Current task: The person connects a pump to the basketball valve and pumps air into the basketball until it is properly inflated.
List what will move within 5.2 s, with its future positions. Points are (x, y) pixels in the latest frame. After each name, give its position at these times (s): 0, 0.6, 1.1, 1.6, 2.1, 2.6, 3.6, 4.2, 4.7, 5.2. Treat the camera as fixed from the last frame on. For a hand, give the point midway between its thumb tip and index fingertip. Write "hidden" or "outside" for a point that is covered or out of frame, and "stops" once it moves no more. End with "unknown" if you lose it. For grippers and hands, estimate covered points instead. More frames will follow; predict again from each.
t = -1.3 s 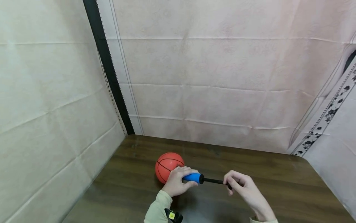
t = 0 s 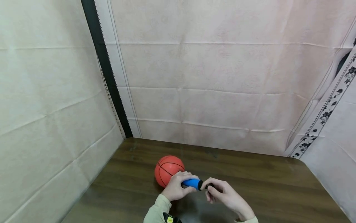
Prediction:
right hand: (205, 188) (210, 193) (213, 192) (203, 190) (221, 191) (210, 187) (216, 186) (207, 187) (211, 185) (208, 186)

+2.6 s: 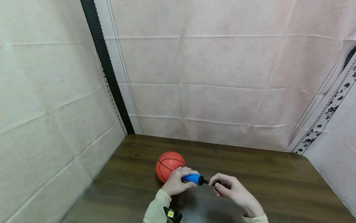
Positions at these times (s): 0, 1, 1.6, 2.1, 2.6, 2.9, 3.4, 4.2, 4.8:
blue hand pump: (195, 178) (195, 176) (198, 180) (196, 177) (197, 179) (196, 176) (197, 177) (202, 173) (201, 177)
left hand: (197, 179) (195, 177) (200, 180) (198, 178) (199, 180) (196, 176) (200, 178) (186, 167) (183, 163)
right hand: (211, 184) (218, 183) (209, 184) (212, 183) (209, 183) (227, 181) (208, 177) (204, 173) (203, 179)

